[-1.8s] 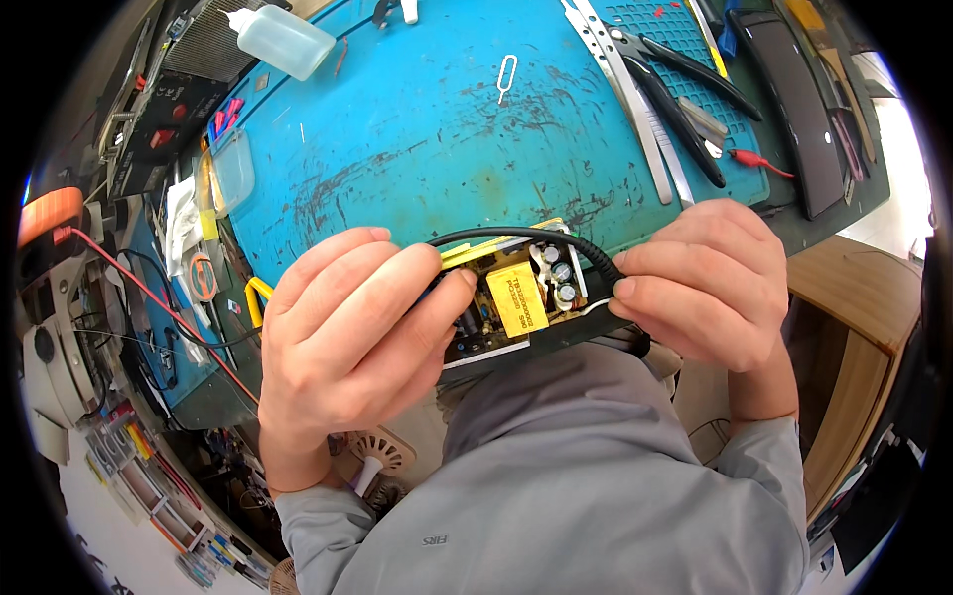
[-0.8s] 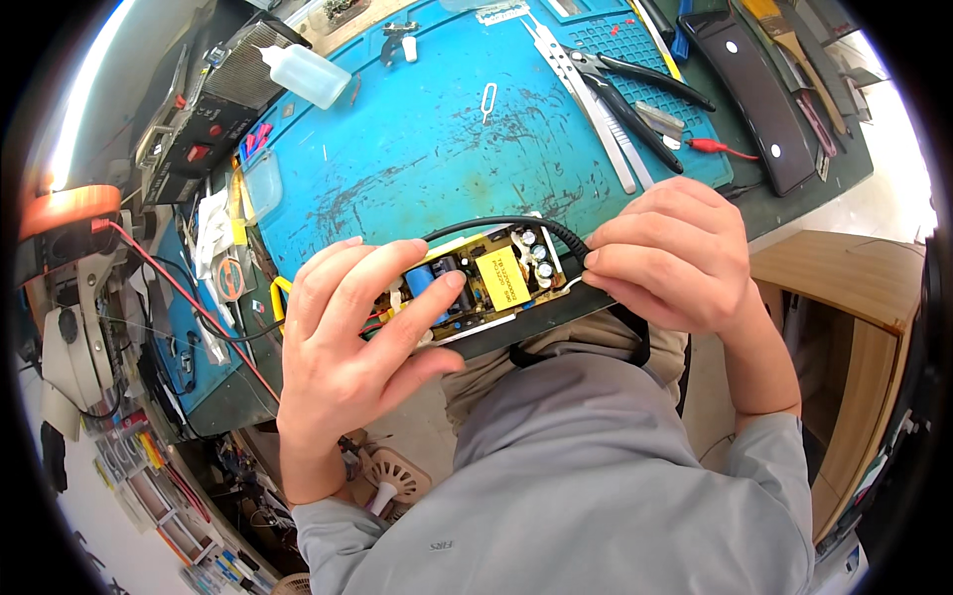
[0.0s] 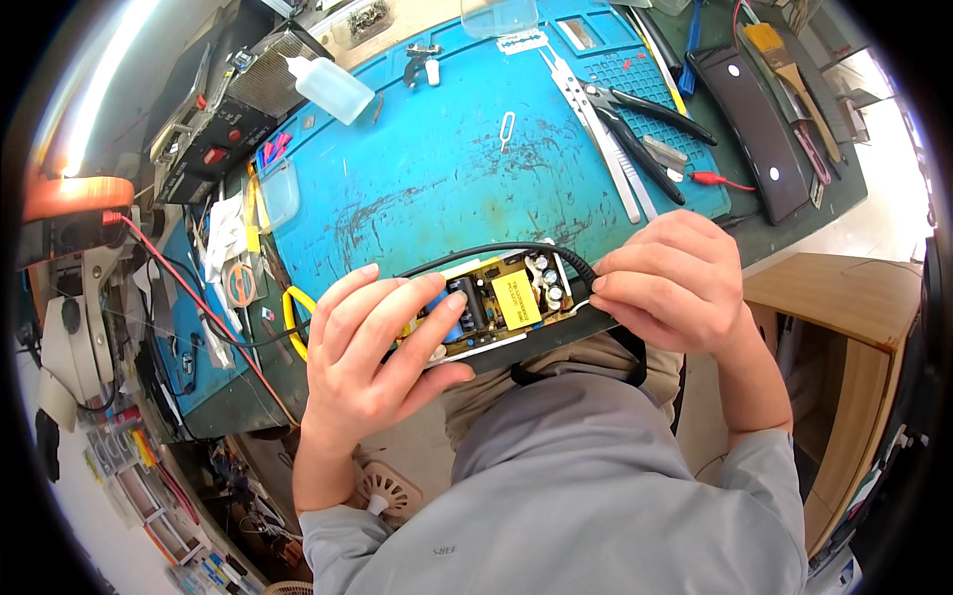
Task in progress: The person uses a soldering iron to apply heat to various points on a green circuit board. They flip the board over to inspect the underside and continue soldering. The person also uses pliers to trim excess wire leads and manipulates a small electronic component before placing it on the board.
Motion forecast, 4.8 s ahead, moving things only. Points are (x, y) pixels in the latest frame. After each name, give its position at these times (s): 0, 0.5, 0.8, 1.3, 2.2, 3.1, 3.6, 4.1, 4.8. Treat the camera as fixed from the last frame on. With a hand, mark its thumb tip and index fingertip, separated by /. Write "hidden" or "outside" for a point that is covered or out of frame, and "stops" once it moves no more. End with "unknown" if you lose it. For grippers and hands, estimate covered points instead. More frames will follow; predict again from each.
green power supply circuit board with attached cable: (481, 306) (479, 313) (480, 313) (480, 314) (479, 320) (453, 250) (441, 229) stops
left hand: (470, 365)/(455, 301) (454, 399)/(411, 324) (455, 392)/(422, 323) (458, 388)/(422, 319) unknown
right hand: (601, 286)/(611, 283) (602, 293)/(611, 285) (601, 294)/(609, 285) (601, 296)/(611, 286) (600, 298)/(609, 288) (594, 242)/(578, 194) (578, 253)/(551, 187) (580, 259)/(555, 205) (581, 261)/(555, 211)

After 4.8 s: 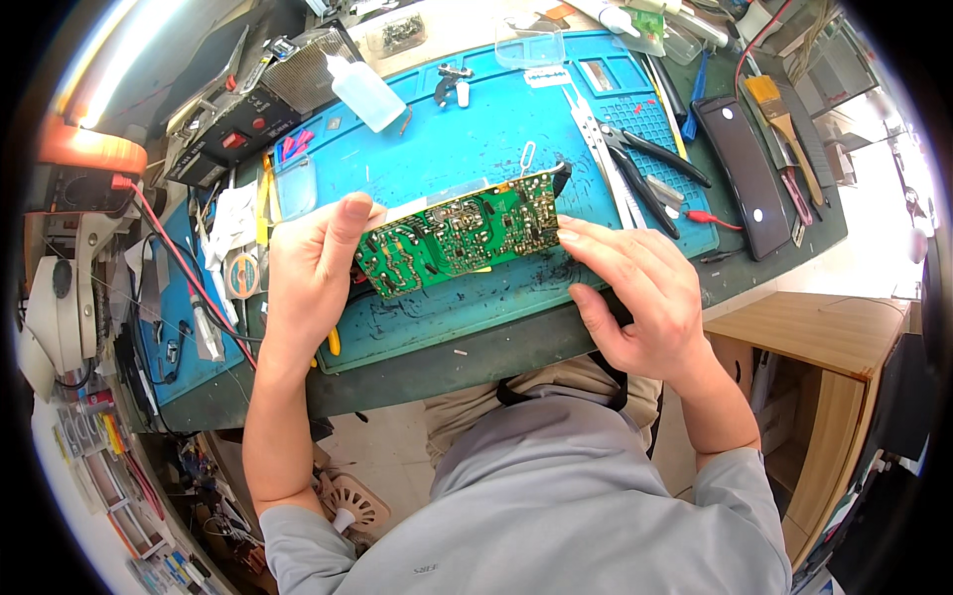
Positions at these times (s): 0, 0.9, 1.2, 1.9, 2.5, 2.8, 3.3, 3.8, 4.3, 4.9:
black AC power cord: hidden hidden hidden (324, 388) (324, 388) (324, 388) (314, 382) (335, 392) (401, 492) (376, 489)
red and black multimeter leads: (216, 309) (216, 309) (216, 309) (216, 309) (355, 332) (353, 335) (267, 404) stops
left hand: (358, 196)/(376, 222) (359, 206)/(385, 230) (374, 213)/(400, 219) (263, 434)/(238, 429) (412, 398)/(411, 397) (395, 405)/(390, 397) (220, 405)/(217, 404) (316, 409)/(322, 410) (430, 497)/(434, 499) (392, 477)/(398, 471)
right hand: (582, 283)/(566, 235) (580, 292)/(565, 240) (594, 267)/(590, 205) (452, 336)/(378, 338) (359, 267)/(317, 247) (332, 321)/(297, 305) (368, 314)/(328, 307) (371, 301)/(319, 296) (347, 224)/(319, 182) (384, 474)/(363, 462)

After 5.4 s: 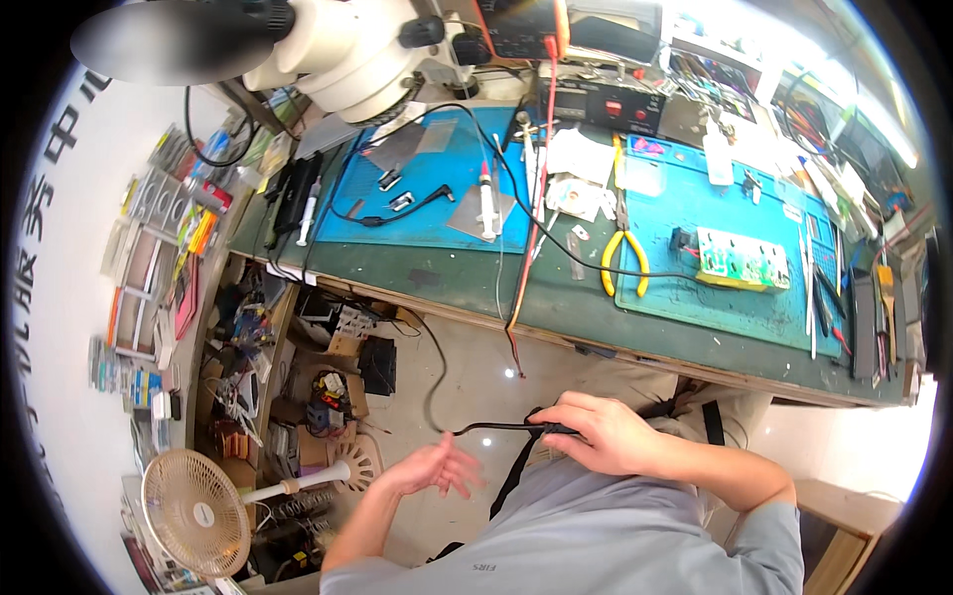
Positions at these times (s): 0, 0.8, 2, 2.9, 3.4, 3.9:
green power supply circuit board with attached cable: (739, 262) (713, 250) (715, 258) (721, 262) (741, 267) (741, 267)
black AC power cord: (454, 433) (581, 281) (647, 257) (658, 252) (533, 298) (533, 298)
left hand: (452, 439)/(470, 452) (613, 286)/(619, 264) (648, 266)/(650, 241) (651, 263)/(653, 234) (410, 209)/(406, 195) (299, 209)/(293, 195)
right hand: (547, 444)/(535, 422) (685, 261)/(690, 218) (687, 275)/(670, 227) (683, 266)/(668, 213) (757, 323)/(764, 267) (801, 363)/(809, 339)

